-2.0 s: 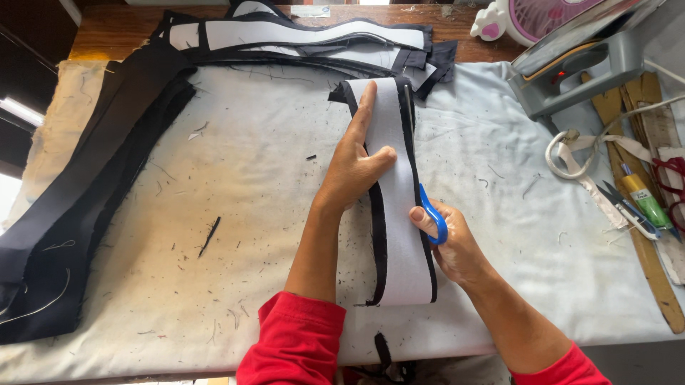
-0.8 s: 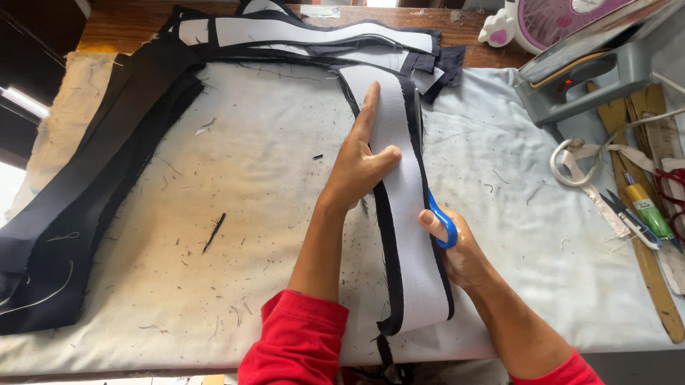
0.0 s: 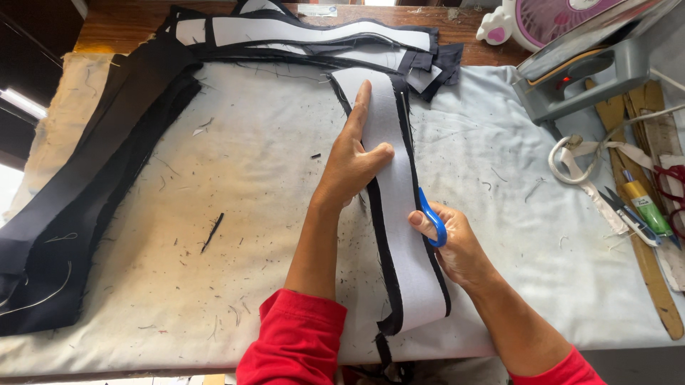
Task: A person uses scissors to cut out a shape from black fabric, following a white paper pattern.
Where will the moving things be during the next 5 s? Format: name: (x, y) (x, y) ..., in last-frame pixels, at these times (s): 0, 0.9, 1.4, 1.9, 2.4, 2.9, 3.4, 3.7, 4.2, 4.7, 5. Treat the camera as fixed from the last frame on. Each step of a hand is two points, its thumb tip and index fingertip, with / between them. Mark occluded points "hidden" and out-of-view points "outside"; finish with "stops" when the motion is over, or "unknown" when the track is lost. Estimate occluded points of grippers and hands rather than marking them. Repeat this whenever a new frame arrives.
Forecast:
black fabric strip with white pattern: (398, 203) (404, 215) (402, 217) (399, 217) (409, 227) (407, 227) (417, 233) (420, 235) (423, 245) (419, 245) (426, 245)
blue-handled scissors: (420, 189) (425, 190) (420, 190) (417, 191) (431, 184) (426, 186) (441, 178) (443, 176) (438, 178) (436, 178) (443, 175)
left hand: (389, 154)/(367, 86) (387, 152)/(371, 86) (384, 152)/(370, 85) (388, 137)/(369, 86) (393, 155)/(387, 89) (391, 153)/(383, 90) (409, 165)/(411, 97) (415, 165)/(417, 99) (417, 165)/(421, 101) (416, 165)/(419, 103) (420, 169)/(426, 105)
right hand: (415, 218)/(415, 227) (425, 218)/(419, 227) (423, 220)/(419, 227) (420, 222)/(419, 229) (435, 216)/(427, 223) (425, 213)/(420, 221) (438, 206)/(430, 218) (440, 204)/(431, 215) (436, 209)/(426, 217) (433, 206)/(426, 218) (441, 203)/(430, 213)

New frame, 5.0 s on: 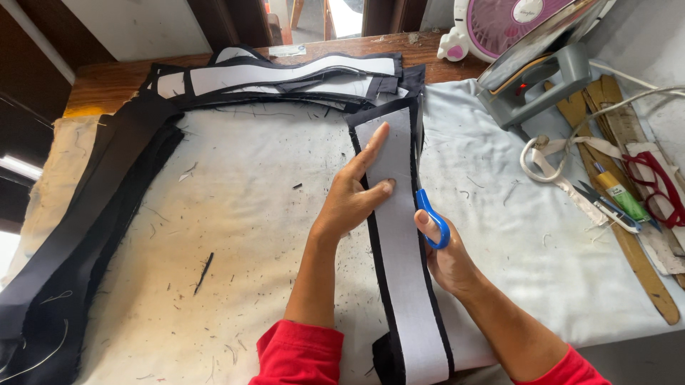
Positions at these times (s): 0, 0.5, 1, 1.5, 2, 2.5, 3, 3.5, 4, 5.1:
black fabric strip with white pattern: (405, 262) (403, 262) (402, 262) (405, 266) (399, 267) (398, 267) (391, 291) (389, 249) (319, 199) (319, 201)
blue-handled scissors: (421, 190) (419, 191) (416, 191) (424, 186) (421, 186) (418, 187) (495, 152) (564, 148) (483, 157) (464, 151)
left hand: (390, 190)/(386, 131) (390, 189)/(384, 129) (386, 187)/(380, 129) (393, 194)/(393, 133) (388, 194)/(388, 133) (386, 195)/(386, 134) (410, 229)/(431, 177) (369, 330)/(373, 254) (445, 245)/(427, 221) (417, 191)/(422, 194)
right hand: (422, 217)/(414, 229) (425, 221)/(420, 231) (416, 220)/(415, 231) (420, 212)/(416, 228) (415, 210)/(414, 232) (410, 214)/(412, 231) (461, 173)/(454, 182) (502, 165)/(512, 167) (445, 185)/(452, 184) (431, 190)/(440, 187)

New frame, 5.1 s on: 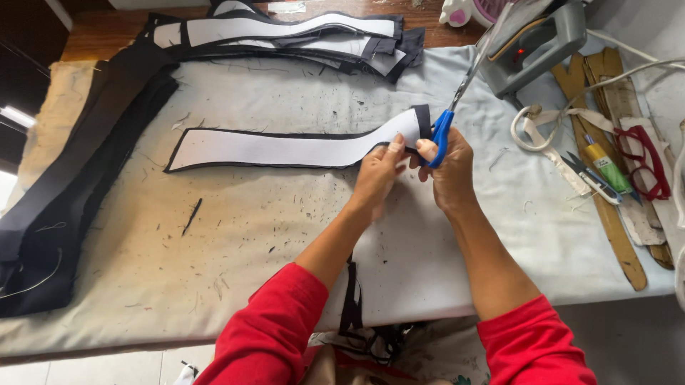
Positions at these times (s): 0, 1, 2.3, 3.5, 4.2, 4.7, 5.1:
black fabric strip with white pattern: (307, 151) (302, 148) (272, 142) (269, 142) (276, 143) (285, 143) (285, 143)
blue-handled scissors: (453, 107) (487, 106) (368, 158) (371, 160) (373, 155) stops
left hand: (403, 143)/(410, 151) (411, 143)/(411, 142) (320, 91)/(324, 94) (323, 90)/(327, 96) (336, 95)/(338, 103) (345, 97)/(347, 106) (344, 96)/(345, 107)
right hand: (418, 145)/(428, 144) (441, 136)/(450, 138) (371, 197)/(369, 205) (374, 194)/(378, 207) (374, 188)/(377, 200) stops

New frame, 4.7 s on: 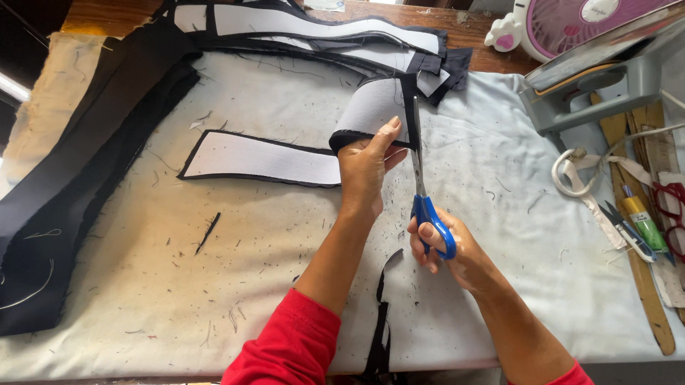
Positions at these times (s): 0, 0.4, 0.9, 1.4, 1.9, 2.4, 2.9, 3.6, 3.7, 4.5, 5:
black fabric strip with white pattern: (323, 168) (324, 168) (321, 168) (330, 168) (329, 167) (330, 168) (331, 167) (332, 167) (333, 167) (306, 164) (321, 166)
blue-handled scissors: (421, 188) (420, 190) (416, 192) (431, 181) (427, 185) (430, 184) (430, 184) (434, 184) (434, 184) (423, 191) (427, 188)
left hand: (399, 128)/(396, 136) (398, 127)/(394, 137) (390, 124)/(387, 137) (420, 139)/(416, 154) (412, 138)/(410, 147) (418, 140)/(414, 148) (413, 147)/(410, 151) (420, 146)/(418, 156) (415, 150)/(413, 158) (372, 121)/(375, 125) (391, 127)/(392, 135)

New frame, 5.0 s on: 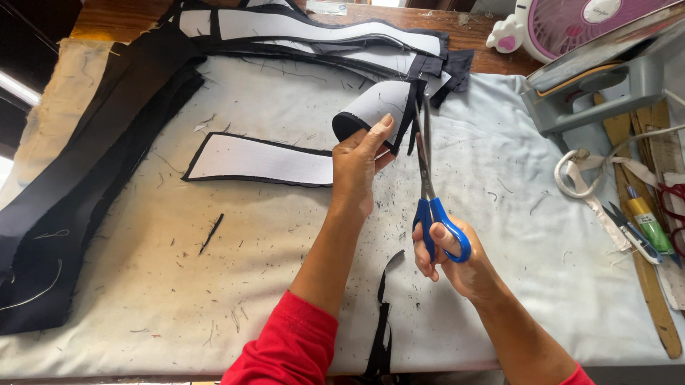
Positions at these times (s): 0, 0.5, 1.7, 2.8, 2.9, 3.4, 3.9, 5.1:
black fabric strip with white pattern: (322, 167) (335, 167) (303, 167) (297, 168) (297, 168) (312, 154) (327, 167) (323, 173)
blue-handled scissors: (427, 189) (443, 180) (420, 193) (400, 209) (399, 209) (478, 165) (536, 173) (549, 180)
long black fabric offcut: (383, 315) (383, 315) (383, 315) (383, 315) (383, 315) (383, 315) (383, 315) (380, 378)
left hand: (391, 129)/(392, 137) (417, 145)/(415, 151) (353, 111)/(362, 112) (340, 111)/(355, 112) (340, 111)/(355, 112) (364, 153)/(366, 158) (396, 204)/(398, 177) (322, 139)/(336, 170)
right hand: (435, 229)/(412, 241) (446, 215)/(425, 230) (428, 233)/(416, 245) (403, 256)/(405, 264) (403, 256)/(406, 263) (461, 193)/(455, 208) (515, 206)/(524, 217) outside/(376, 371)

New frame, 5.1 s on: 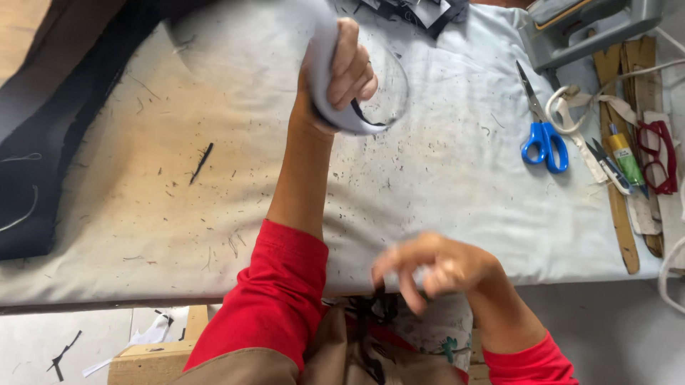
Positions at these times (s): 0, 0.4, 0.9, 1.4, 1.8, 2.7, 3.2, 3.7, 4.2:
black fabric strip with white pattern: (326, 80) (352, 118) (360, 135) (361, 136) (383, 134) (401, 130) (396, 135) stops
blue-handled scissors: (538, 115) (538, 115) (538, 115) (538, 115) (559, 135) stops
gray clothes iron: (589, 27) (589, 27) (589, 27) (589, 27) (589, 27) (589, 27) (589, 27) (581, 16) (536, 45)
left hand: (328, 34)/(340, 79) (333, 63)/(349, 85) (229, 52)/(266, 47) (270, 102)/(249, 66) (295, 111)/(284, 82) (286, 116)/(277, 96) (274, 106)/(279, 92) (269, 103)/(266, 86) (271, 94)/(263, 78)
right hand: (426, 291)/(378, 282) (558, 148)/(457, 123) (489, 157)/(483, 157) (456, 154)/(465, 125) (556, 144)/(559, 138) (378, 89)/(375, 66) (471, 113)/(459, 126) outside (503, 33)/(538, 15)

